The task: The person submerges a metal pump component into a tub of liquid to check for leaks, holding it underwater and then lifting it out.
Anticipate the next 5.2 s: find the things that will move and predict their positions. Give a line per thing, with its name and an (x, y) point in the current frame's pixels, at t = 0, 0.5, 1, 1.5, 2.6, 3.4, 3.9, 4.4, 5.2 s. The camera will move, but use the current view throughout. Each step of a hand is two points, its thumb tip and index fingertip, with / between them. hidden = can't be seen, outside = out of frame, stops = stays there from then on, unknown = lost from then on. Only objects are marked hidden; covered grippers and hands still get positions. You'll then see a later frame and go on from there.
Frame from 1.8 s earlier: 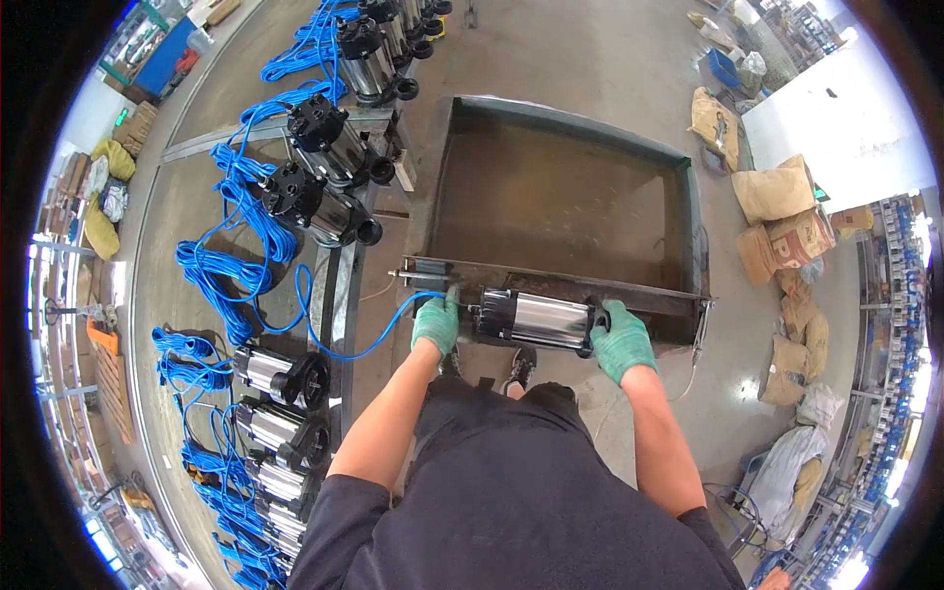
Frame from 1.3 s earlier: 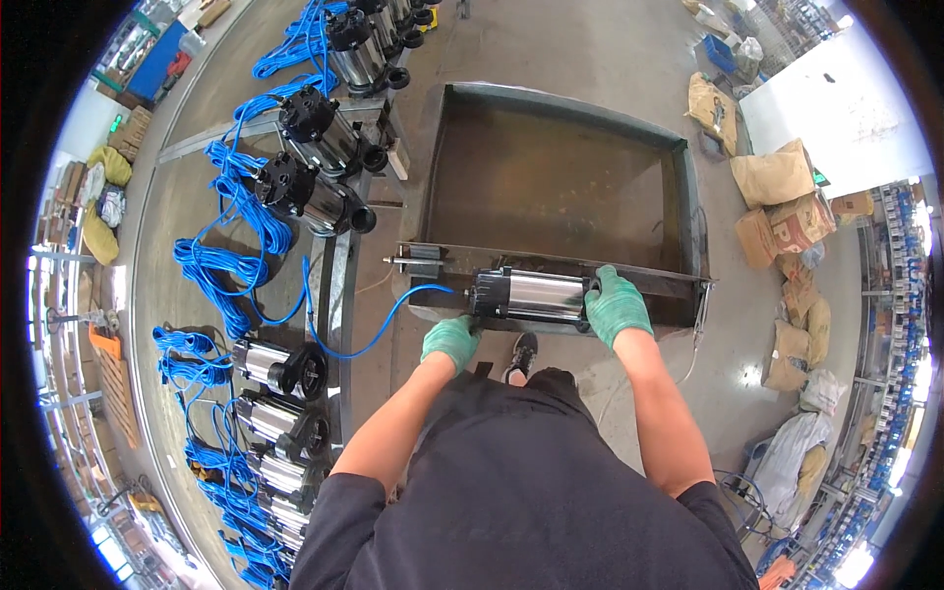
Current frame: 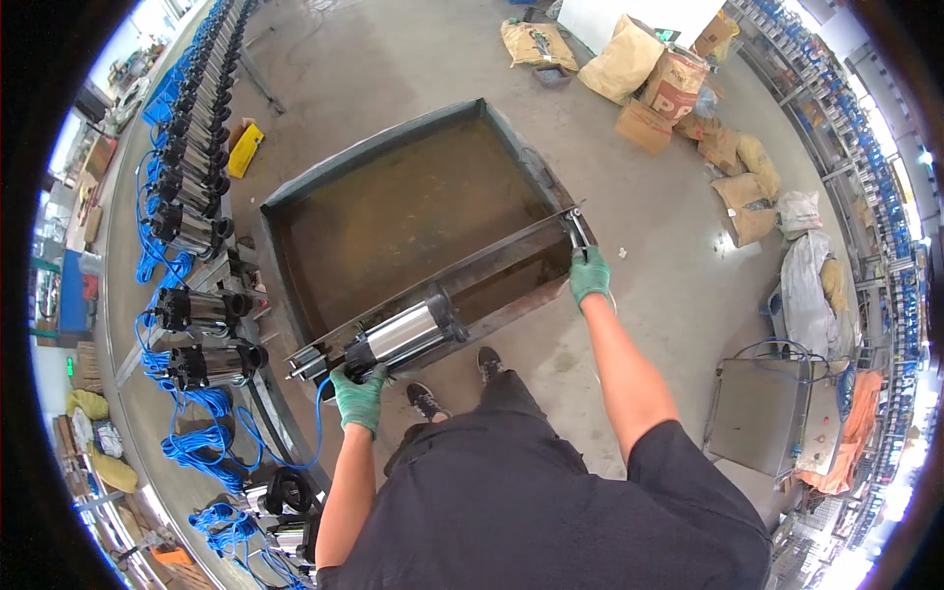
slim metal valve fitting: (577, 243) (475, 308) stops
right hand: (575, 252)/(579, 251) (481, 300)/(477, 300) (471, 287)/(478, 291) (477, 291)/(477, 308) (468, 280)/(479, 289) (475, 285)/(481, 312) (476, 305)/(466, 294) (473, 306)/(474, 296) (474, 288)/(474, 299)

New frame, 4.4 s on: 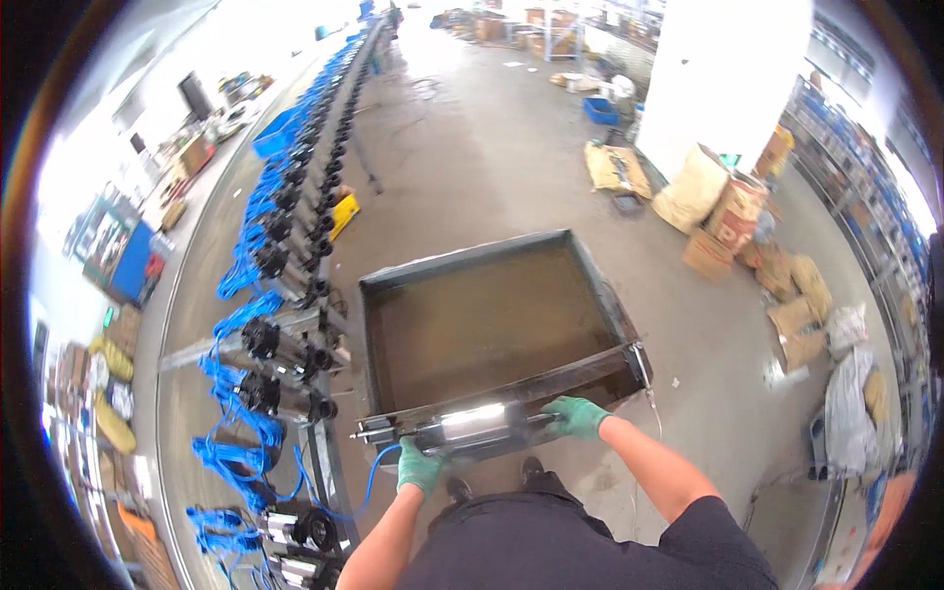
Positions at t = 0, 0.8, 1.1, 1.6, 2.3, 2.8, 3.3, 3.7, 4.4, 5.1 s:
metal air gun with hose: (642, 367) (642, 367) (642, 367) (642, 367) (622, 360) (575, 422) (575, 421) (574, 420) (640, 364) (619, 371)
left hand: (448, 449)/(423, 436) (451, 449)/(428, 439) (448, 449)/(425, 440) (440, 452)/(415, 437) (438, 452)/(413, 440) (439, 452)/(410, 440) (443, 454)/(416, 443) (440, 456)/(413, 441) (448, 451)/(417, 440) (357, 432)/(355, 432)
right hand: (541, 417)/(543, 408) (544, 401)/(541, 412) (549, 430)/(544, 408) (552, 424)/(549, 395) (604, 354)/(611, 348) (565, 398)/(558, 405) (563, 396)/(557, 406) (561, 399)/(556, 404) (632, 347)/(636, 346) (503, 401)/(502, 391)

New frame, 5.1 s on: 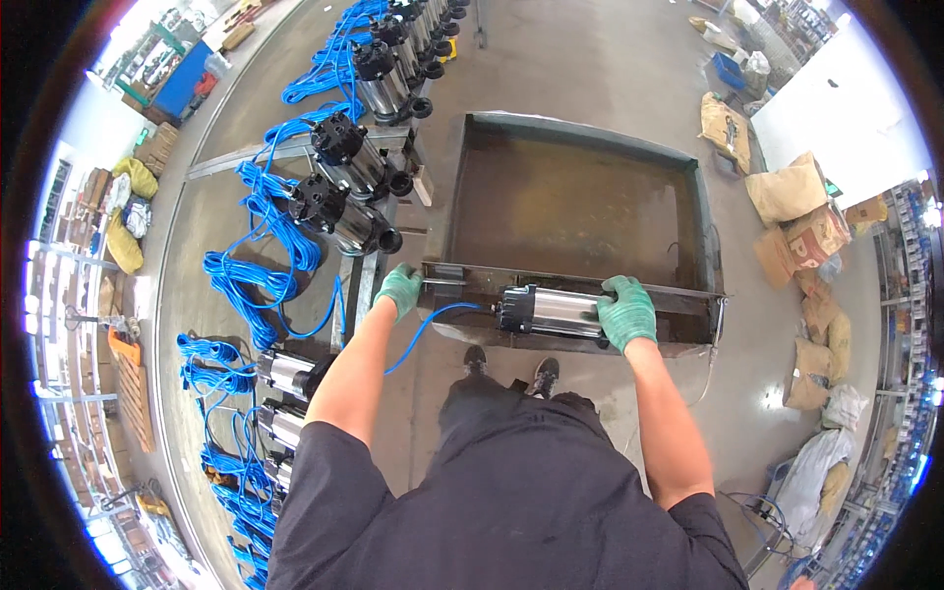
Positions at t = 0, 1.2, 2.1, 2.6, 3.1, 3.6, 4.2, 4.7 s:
dark metal tube valve fitting: (437, 280) (481, 305) (488, 303) (484, 304) stops
left hand: (420, 272)/(416, 271) (464, 287)/(473, 297) (472, 304)/(480, 291) (474, 314)/(473, 296) (471, 308)/(460, 304) (463, 296)/(471, 306) (470, 302)/(461, 313) (464, 313)/(457, 303)

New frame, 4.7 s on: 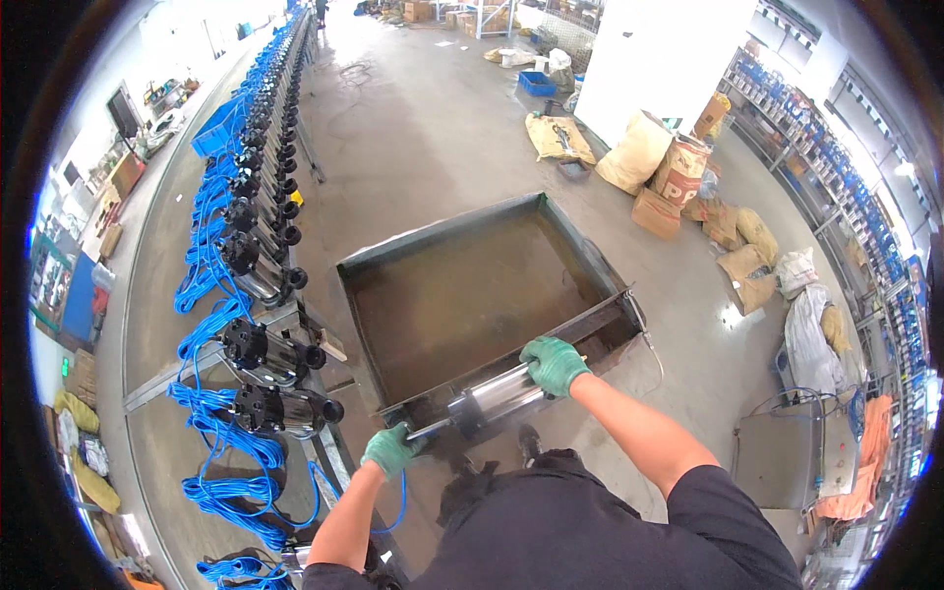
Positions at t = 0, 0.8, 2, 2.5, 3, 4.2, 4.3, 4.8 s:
metal air gun with hose: (637, 313) (637, 313) (621, 319) (485, 447) (401, 464) stops
left hand: (419, 441)/(408, 436) (421, 444)/(419, 442) (437, 453)/(423, 442) (434, 423)/(445, 421) (376, 430)/(391, 440) (386, 428)/(399, 440) stops
right hand: (528, 363)/(524, 358) (529, 362)/(524, 357) (611, 335)/(607, 337) (493, 468)/(481, 451) (522, 362)/(522, 358) stops

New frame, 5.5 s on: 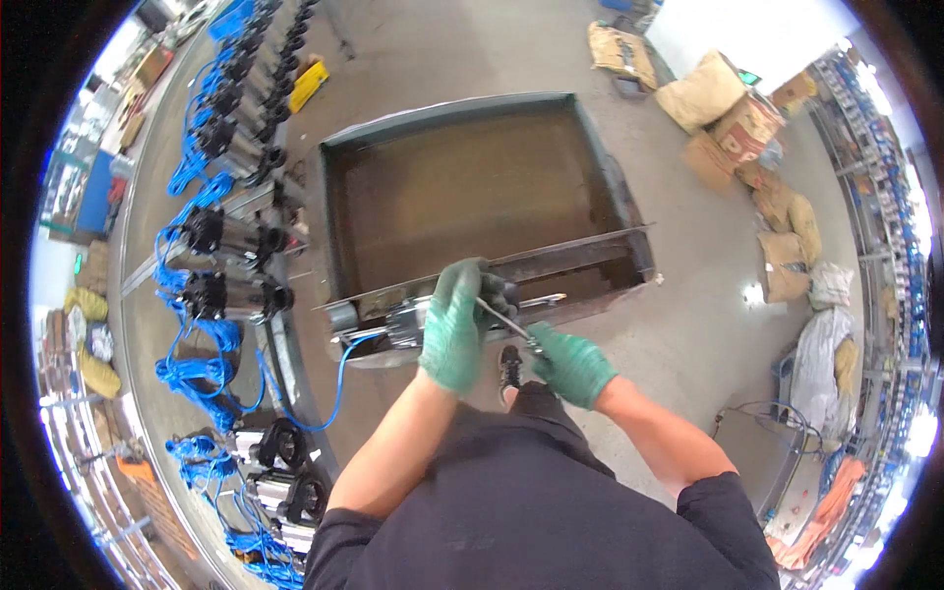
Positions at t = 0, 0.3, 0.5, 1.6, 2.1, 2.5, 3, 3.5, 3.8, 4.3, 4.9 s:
steel and black pump with blue cable: (420, 319) (420, 319) (420, 319) (499, 213) (481, 221) (469, 230) stops
metal air gun with hose: (516, 330) (661, 284) (654, 261) (650, 250) stops
dark metal tube valve fitting: (363, 335) (363, 335) (363, 335) (403, 227) (410, 240) (404, 247) stops
left hand: (467, 276)/(477, 270) (382, 346)/(389, 343) (347, 372)/(340, 368) (344, 289)/(336, 297) (381, 257)/(377, 278) (379, 260)/(376, 279) (373, 260)/(368, 278) (368, 258)/(363, 278) stops
right hand: (534, 357)/(537, 333) (657, 309)/(664, 305) (654, 287)/(662, 283) (555, 191)/(559, 180) (513, 207)/(513, 190) (506, 218)/(505, 201) (586, 207)/(593, 206) (581, 206)/(592, 214) (580, 208)/(591, 215) stops

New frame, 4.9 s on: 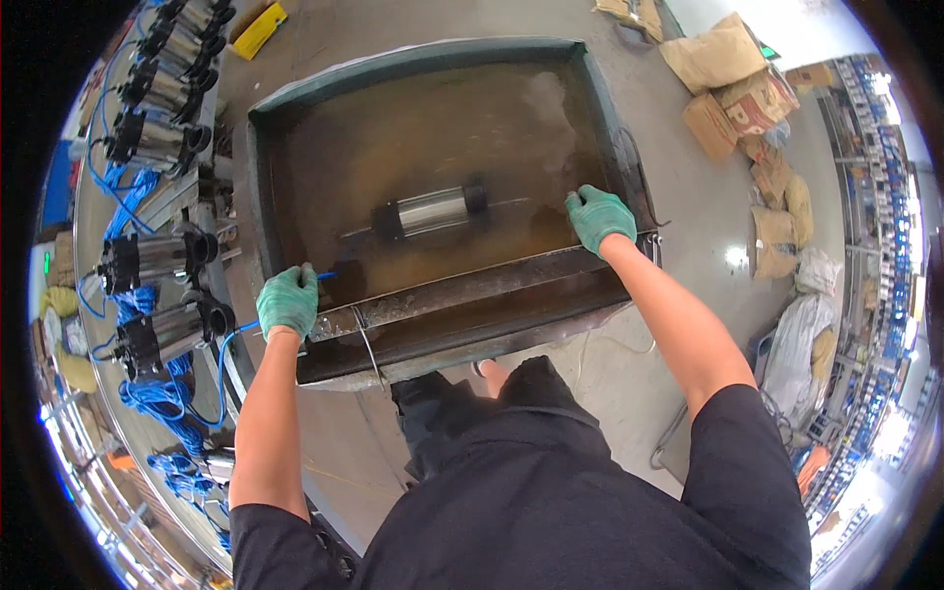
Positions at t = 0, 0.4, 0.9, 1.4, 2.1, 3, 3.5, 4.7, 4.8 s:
right hand: (574, 193)/(583, 202) (573, 194)/(581, 204) (573, 194)/(581, 203) (573, 193)/(582, 202) (573, 193)/(582, 202) (574, 195)/(583, 202) (575, 194)/(584, 202) (477, 196)/(490, 166) (481, 192)/(492, 166)

